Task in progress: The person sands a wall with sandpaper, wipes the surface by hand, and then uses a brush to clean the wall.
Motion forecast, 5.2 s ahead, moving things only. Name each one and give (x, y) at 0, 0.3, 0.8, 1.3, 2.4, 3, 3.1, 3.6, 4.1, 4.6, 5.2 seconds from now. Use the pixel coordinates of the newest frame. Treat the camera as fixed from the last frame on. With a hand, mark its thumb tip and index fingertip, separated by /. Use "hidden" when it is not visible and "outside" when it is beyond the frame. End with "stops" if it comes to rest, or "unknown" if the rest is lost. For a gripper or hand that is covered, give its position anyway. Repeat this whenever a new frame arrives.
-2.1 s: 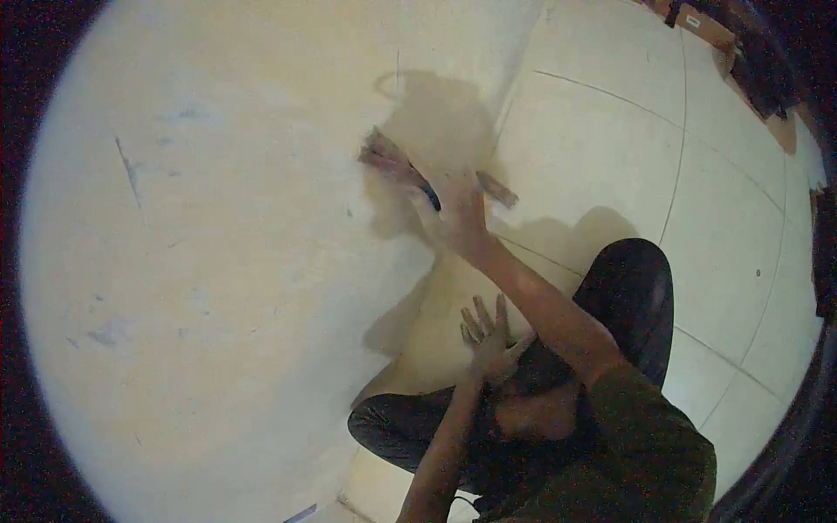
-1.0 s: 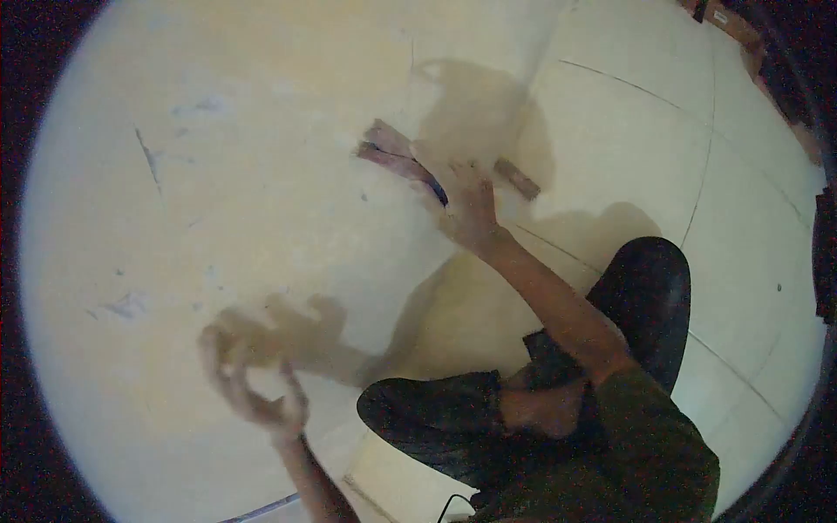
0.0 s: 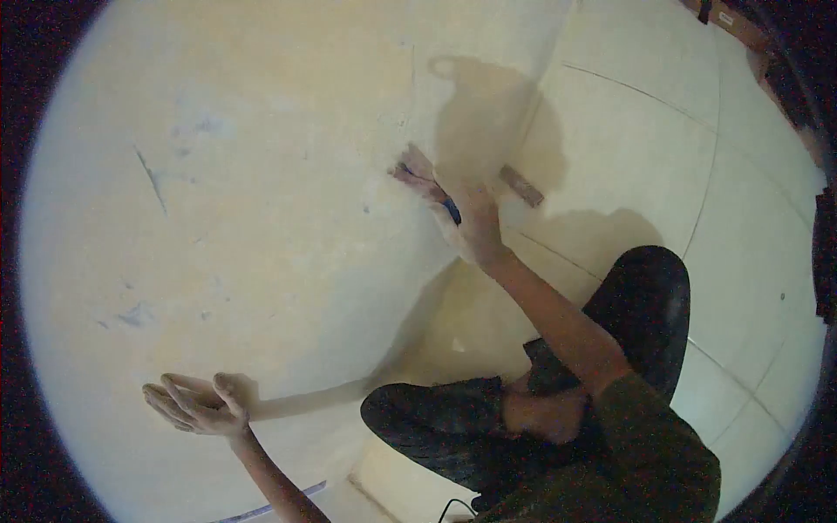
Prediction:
blue paintbrush with sandpaper wrapped around its handle: (438, 192) (446, 187) (453, 156) (394, 165) (452, 188) (442, 188) (457, 199) (439, 192) (443, 182) (468, 196) (449, 190)
left hand: (211, 375)/(161, 374) (215, 376)/(162, 374) (222, 376)/(173, 375) (169, 375)/(125, 373) (218, 369)/(168, 370) (233, 374)/(178, 376) (231, 374)/(175, 374) (217, 378)/(164, 378) (240, 373)/(187, 377) unknown
right hand: (431, 199)/(432, 166) (439, 184)/(447, 155) (445, 183)/(457, 159) (393, 189)/(398, 156) (448, 206)/(453, 175) (444, 206)/(446, 170) (449, 207)/(453, 174) (435, 204)/(438, 170) (446, 202)/(452, 168) (469, 215)/(473, 180) (452, 215)/(455, 173)

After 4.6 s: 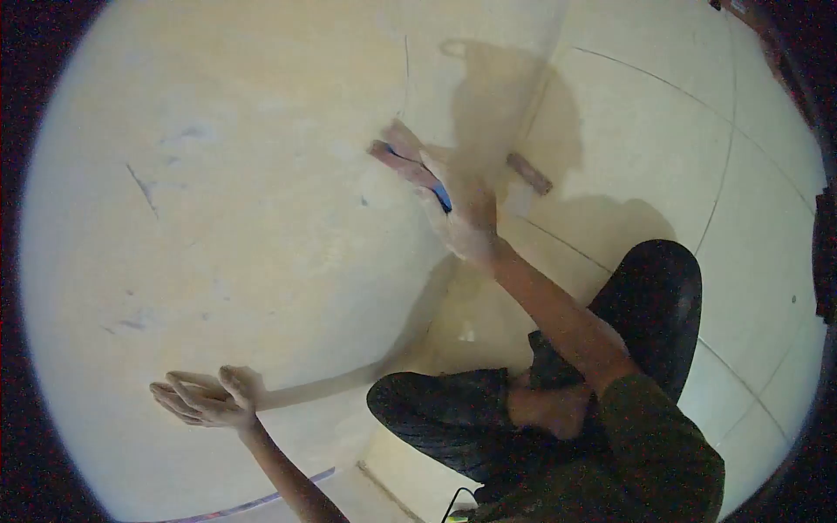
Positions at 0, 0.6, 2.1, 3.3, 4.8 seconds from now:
blue paintbrush with sandpaper wrapped around its handle: (426, 178) (401, 172) (456, 162) (436, 171) (433, 178)
right hand: (429, 201)/(431, 160) (407, 201)/(407, 153) (440, 172)/(460, 144) (435, 188)/(437, 157) (420, 203)/(439, 187)

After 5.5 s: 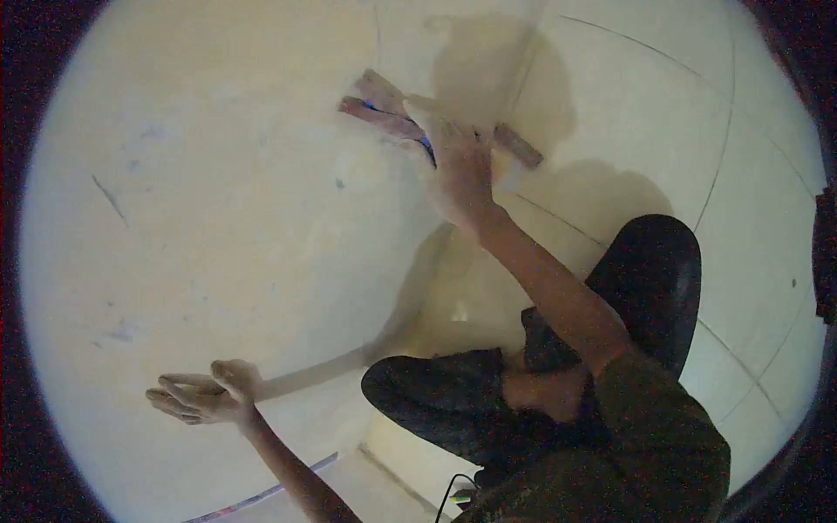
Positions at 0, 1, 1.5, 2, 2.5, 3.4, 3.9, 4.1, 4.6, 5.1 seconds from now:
blue paintbrush with sandpaper wrapped around its handle: (409, 131) (375, 171) (385, 178) (371, 149) (394, 147) (417, 151) (415, 159) (422, 169) (437, 179) (437, 170)
left hand: (213, 365)/(160, 378) (208, 356)/(156, 373) (206, 359)/(158, 378) (207, 332)/(156, 348) unknown
right hand: (413, 157)/(417, 116) (374, 184)/(368, 145) (382, 188)/(376, 155) (367, 158)/(361, 123) (402, 166)/(397, 132) (415, 161)/(418, 133) (414, 174)/(417, 147) (421, 182)/(425, 156) (434, 188)/(440, 156) (431, 176)/(439, 145)

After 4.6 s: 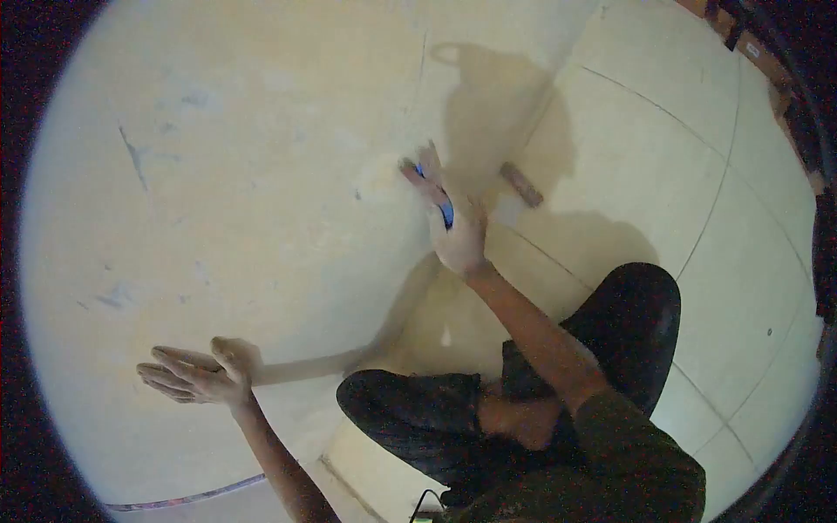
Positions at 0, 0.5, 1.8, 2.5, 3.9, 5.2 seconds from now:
blue paintbrush with sandpaper wrapped around its handle: (437, 196) (439, 187) (443, 200) (418, 190) (391, 204) (413, 193)
right hand: (433, 205)/(444, 173) (432, 192)/(445, 162) (438, 205)/(451, 179) (413, 206)/(429, 173) (387, 219)/(406, 195) (401, 200)/(426, 174)

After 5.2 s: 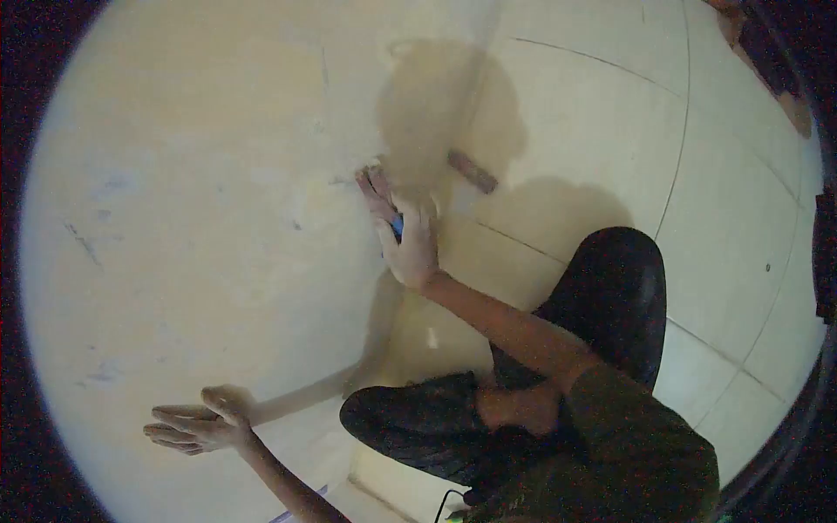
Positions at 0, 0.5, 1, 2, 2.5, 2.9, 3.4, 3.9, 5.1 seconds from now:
blue paintbrush with sandpaper wrapped around its handle: (386, 211) (383, 192) (396, 183) (384, 192) (405, 153) (387, 179) (389, 155) (392, 144) (422, 148)
left hand: (201, 391)/(151, 411) (206, 386)/(153, 406) (205, 387)/(153, 406) (202, 372)/(148, 393) (200, 370)/(145, 387) (197, 383)/(145, 402) (195, 373)/(137, 392) (205, 365)/(146, 385) (209, 358)/(148, 382)
right hand: (376, 220)/(394, 190) (379, 212)/(394, 188) (381, 199)/(403, 176) (368, 196)/(384, 191) (388, 154)/(411, 153) (375, 185)/(396, 154) (383, 170)/(394, 139) (393, 162)/(395, 127) (417, 159)/(423, 131)

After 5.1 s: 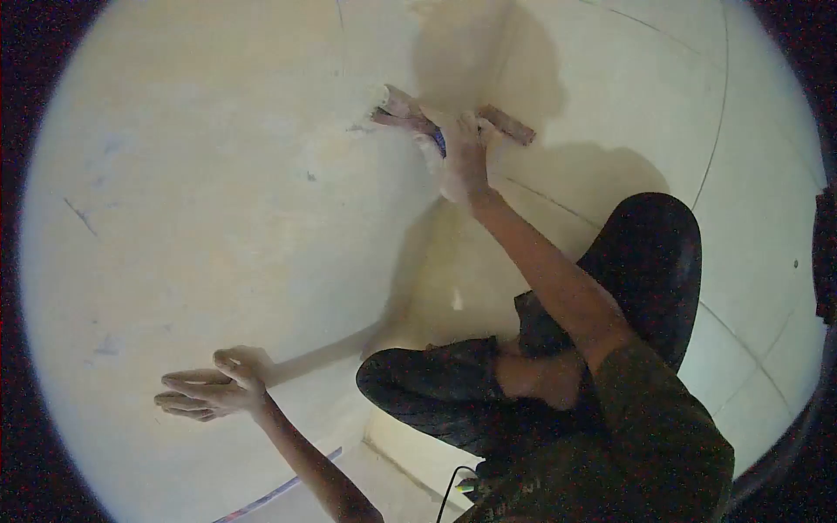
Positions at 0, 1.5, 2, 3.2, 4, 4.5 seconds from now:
blue paintbrush with sandpaper wrapped around its handle: (424, 126) (394, 145) (389, 150) (359, 128) (385, 118) (373, 122)
left hand: (213, 353)/(160, 380) (214, 352)/(163, 377) (208, 357)/(162, 379) (200, 340)/(154, 361) (211, 341)/(159, 366) unknown
right hand: (419, 138)/(423, 107) (378, 149)/(390, 124) (372, 161)/(393, 134) (373, 140)/(369, 115) (397, 130)/(395, 103) (386, 134)/(378, 107)

